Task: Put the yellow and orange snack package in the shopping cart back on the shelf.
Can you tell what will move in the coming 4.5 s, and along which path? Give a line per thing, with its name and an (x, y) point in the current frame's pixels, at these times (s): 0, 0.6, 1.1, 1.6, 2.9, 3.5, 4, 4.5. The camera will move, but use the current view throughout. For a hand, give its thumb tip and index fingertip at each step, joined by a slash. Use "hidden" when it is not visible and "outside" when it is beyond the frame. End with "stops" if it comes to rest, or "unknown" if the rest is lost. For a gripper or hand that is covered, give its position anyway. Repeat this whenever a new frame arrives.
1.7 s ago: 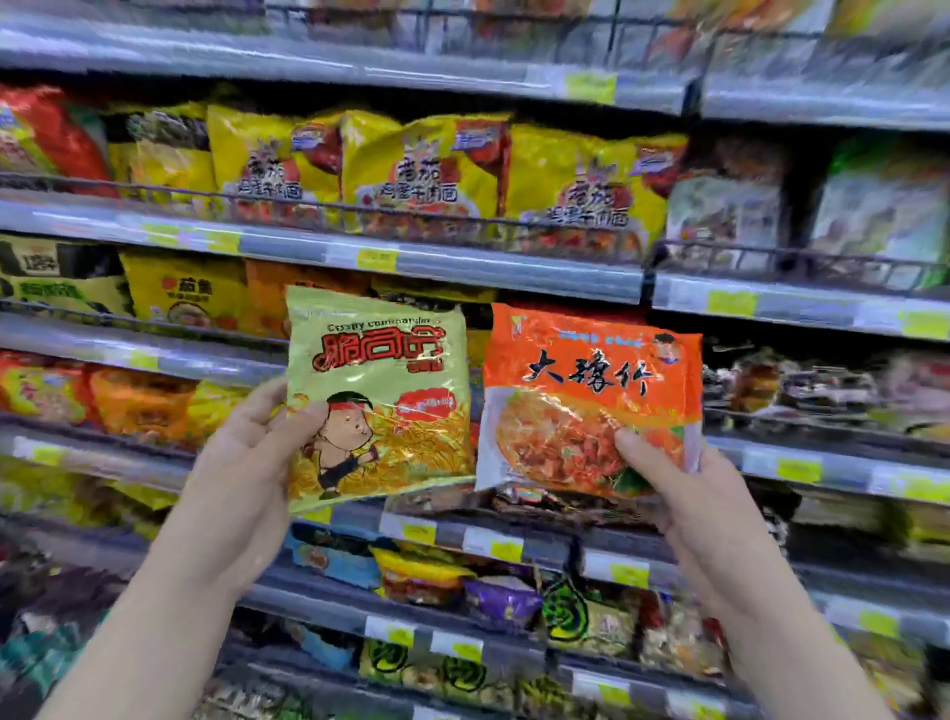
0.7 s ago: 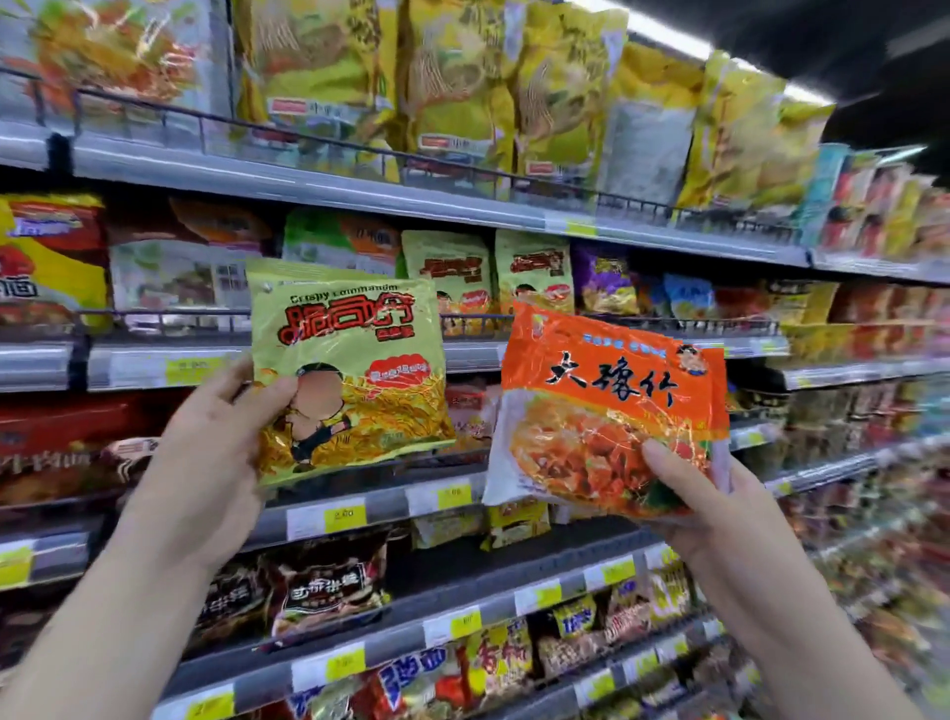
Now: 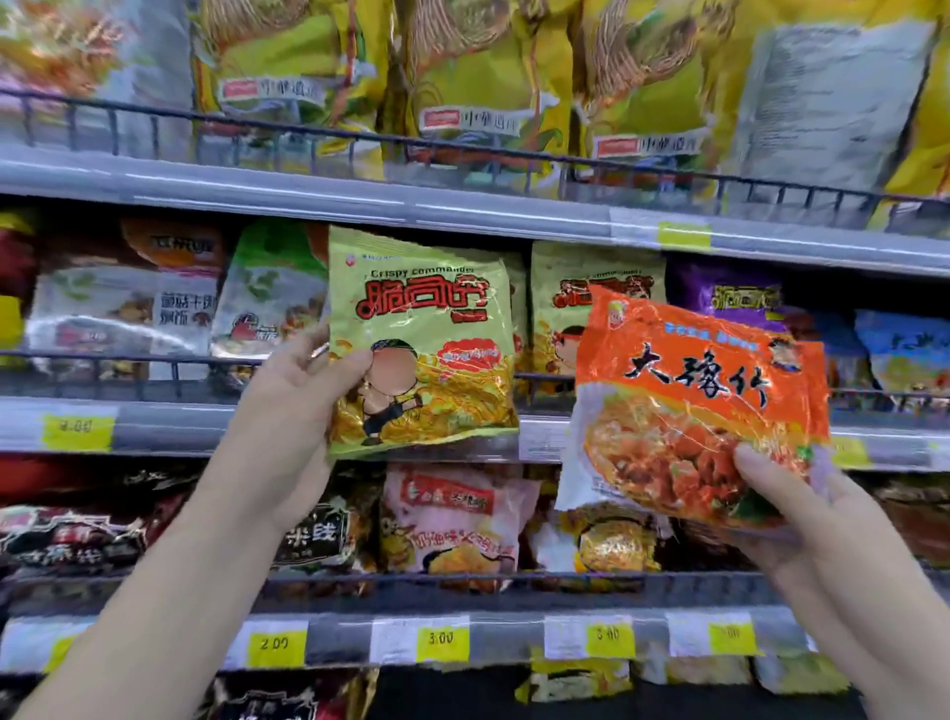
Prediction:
light green Crispy Commander snack packet: (422, 341) (431, 303) (460, 311) stops
orange Dayuzhu noodle packet: (698, 411) (707, 397) (728, 415) (711, 426) (703, 425) (694, 424) (726, 439) (814, 423)
left hand: (374, 355)/(362, 321) (392, 309)/(379, 275) (426, 310)/(392, 266) (438, 353)/(402, 289) (403, 349)/(390, 352) (426, 341)/(426, 327) (434, 348)/(428, 335) (685, 369)/(626, 322)
right hand: (741, 458)/(762, 413) (745, 444)/(727, 392) (765, 461)/(762, 420) (750, 473)/(728, 428) (745, 467)/(718, 432) (733, 464)/(712, 426) (769, 476)/(758, 431) (871, 468)/(830, 427)

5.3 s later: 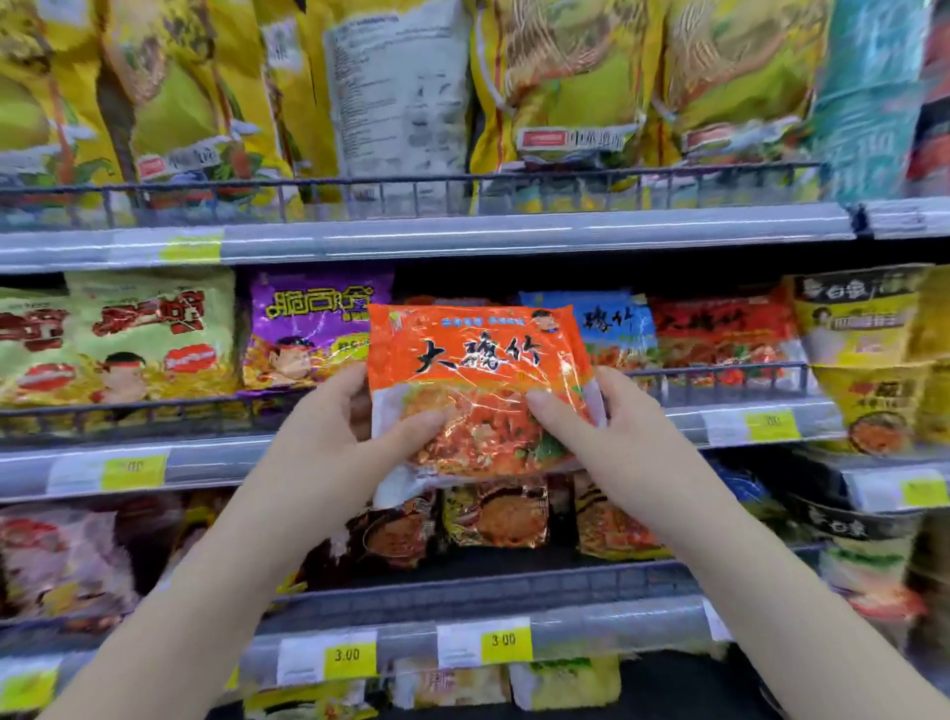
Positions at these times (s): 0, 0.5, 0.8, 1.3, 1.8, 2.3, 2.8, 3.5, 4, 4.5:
orange Dayuzhu noodle packet: (482, 393) (468, 322) (459, 316) (468, 340) (466, 345) (456, 341) (456, 341) hidden hidden hidden
left hand: (448, 415)/(434, 384) (431, 335)/(403, 321) (433, 321)/(385, 285) (435, 362)/(389, 314) (436, 359)/(395, 316) (428, 354)/(395, 327) (168, 485)/(123, 434) unknown
right hand: (530, 385)/(538, 386) (514, 315)/(522, 313) (503, 307)/(522, 293) (506, 344)/(523, 327) (511, 344)/(526, 323) (500, 341)/(500, 318) (239, 479)/(240, 438) unknown

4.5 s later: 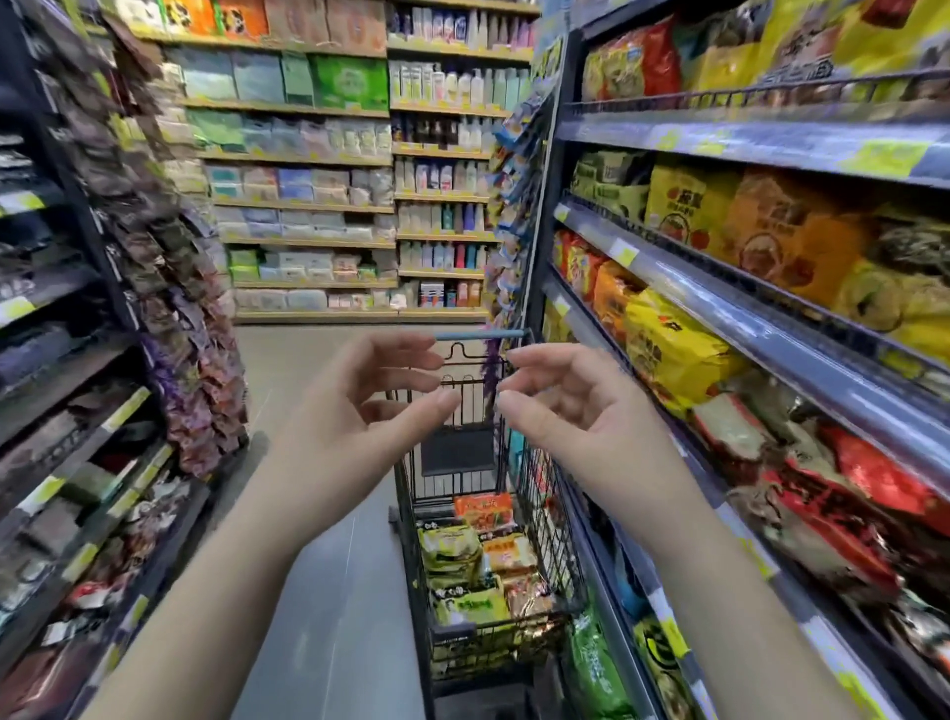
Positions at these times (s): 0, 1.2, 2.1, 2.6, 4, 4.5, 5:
orange Dayuzhu noodle packet: (484, 511) (484, 511) (483, 503) (482, 508) (520, 454) (525, 443) (535, 452)
orange Dayuzhu noodle packet: hidden hidden hidden hidden (463, 541) (487, 511) (490, 504)
left hand: (467, 396)/(434, 342) (459, 405)/(450, 400) (458, 447)/(450, 448) (459, 455)/(452, 456) (466, 544)/(450, 561) (475, 519)/(471, 517) (463, 503)/(464, 503)
right hand: (503, 401)/(511, 361) (496, 391)/(498, 389) (487, 495)/(509, 497) (483, 504)/(499, 509) (523, 440)/(531, 457) (525, 433)/(535, 446) (556, 449)/(565, 458)

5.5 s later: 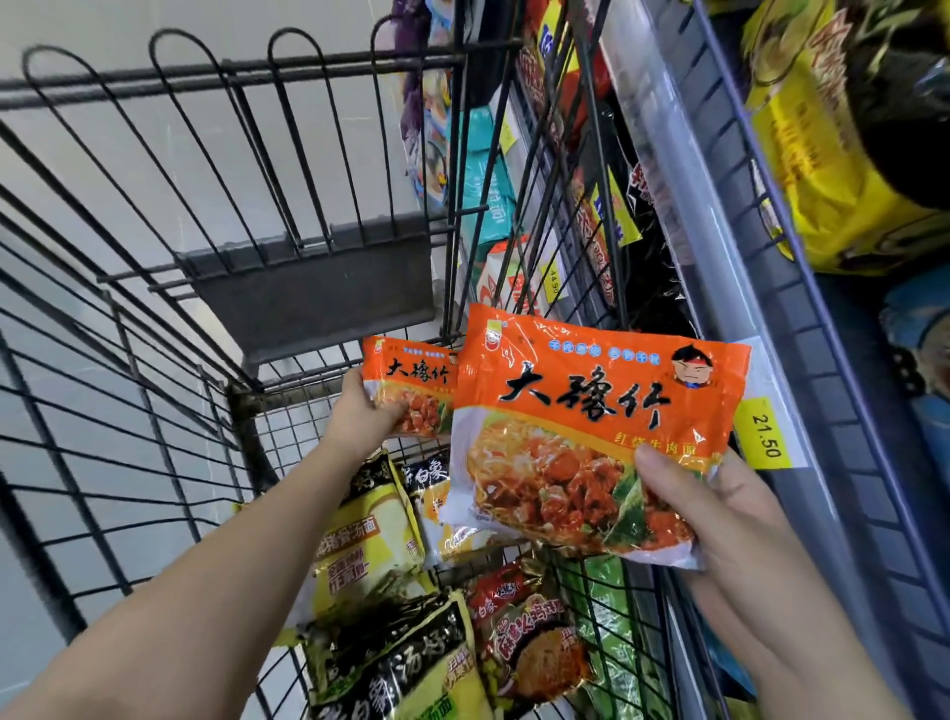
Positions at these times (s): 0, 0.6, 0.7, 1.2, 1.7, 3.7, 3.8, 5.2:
orange Dayuzhu noodle packet: (594, 434) (642, 406) (694, 414) hidden hidden hidden hidden hidden
orange Dayuzhu noodle packet: (413, 386) (360, 384) (339, 375) hidden hidden hidden hidden hidden
left hand: (408, 403)/(375, 373) (362, 389)/(349, 342) (334, 385)/(317, 325) unknown
right hand: (636, 465)/(627, 426) (738, 461)/(678, 389) (840, 482)/(734, 383) unknown

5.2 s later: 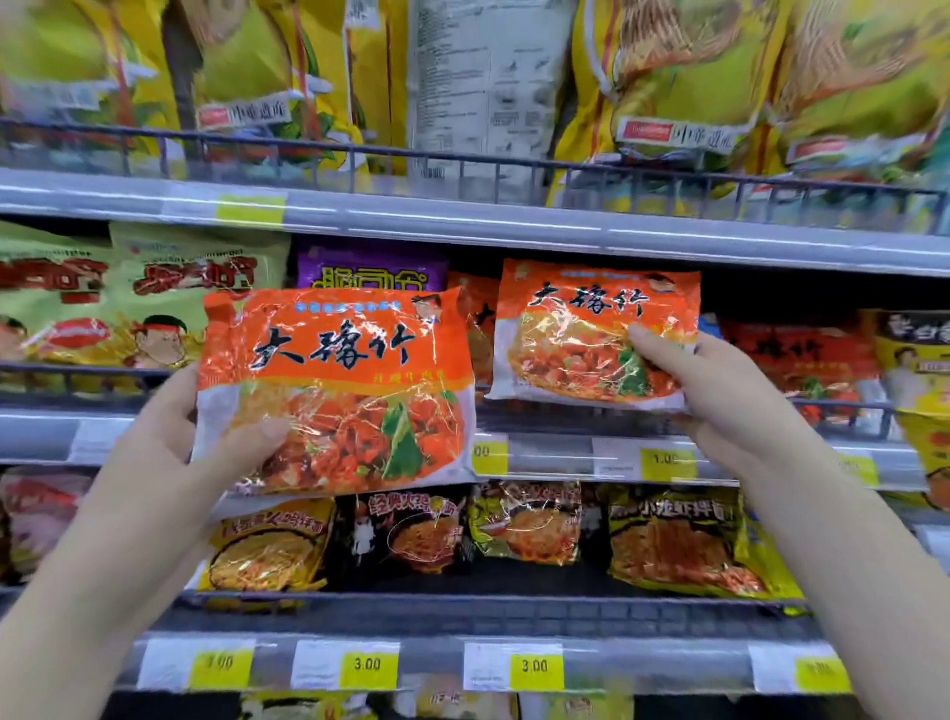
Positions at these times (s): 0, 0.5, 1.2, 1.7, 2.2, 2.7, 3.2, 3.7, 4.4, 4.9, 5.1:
orange Dayuzhu noodle packet: (597, 334) (532, 320) (575, 347) hidden hidden hidden hidden hidden hidden hidden hidden
orange Dayuzhu noodle packet: hidden hidden (471, 359) (551, 318) (556, 318) (551, 322) (548, 326) (555, 333) (552, 337) (533, 337) (526, 338)
right hand: (622, 326)/(621, 348) (553, 322)/(568, 320) (592, 335)/(625, 309) (585, 331)/(592, 317) (578, 344)/(586, 331) (579, 353)/(580, 351) (581, 340)/(586, 344) (584, 344)/(589, 347) (599, 355)/(592, 344) (578, 353)/(575, 342) (585, 345)/(595, 340)

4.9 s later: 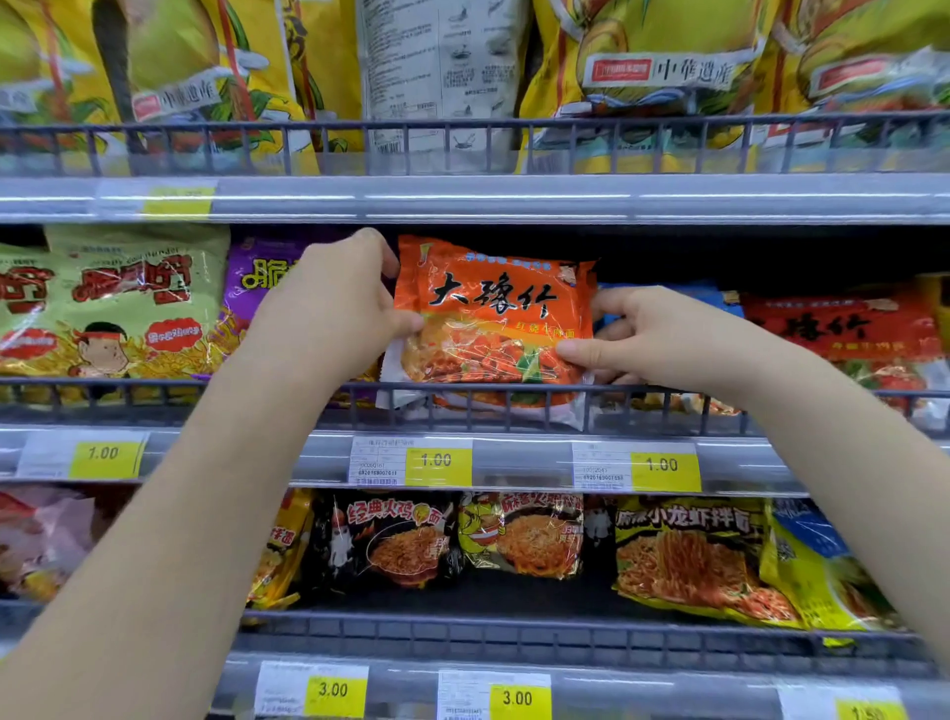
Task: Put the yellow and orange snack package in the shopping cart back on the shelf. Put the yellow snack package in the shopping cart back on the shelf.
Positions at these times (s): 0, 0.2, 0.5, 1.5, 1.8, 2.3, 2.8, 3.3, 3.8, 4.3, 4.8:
orange Dayuzhu noodle packet: (491, 330) (484, 331) (492, 326) (330, 354) hidden hidden hidden hidden hidden hidden hidden
left hand: (429, 314)/(394, 270) (419, 331)/(378, 297) (419, 319)/(377, 282) outside unknown
right hand: (550, 346)/(557, 333) (561, 336)/(579, 330) (570, 346)/(590, 347) outside unknown

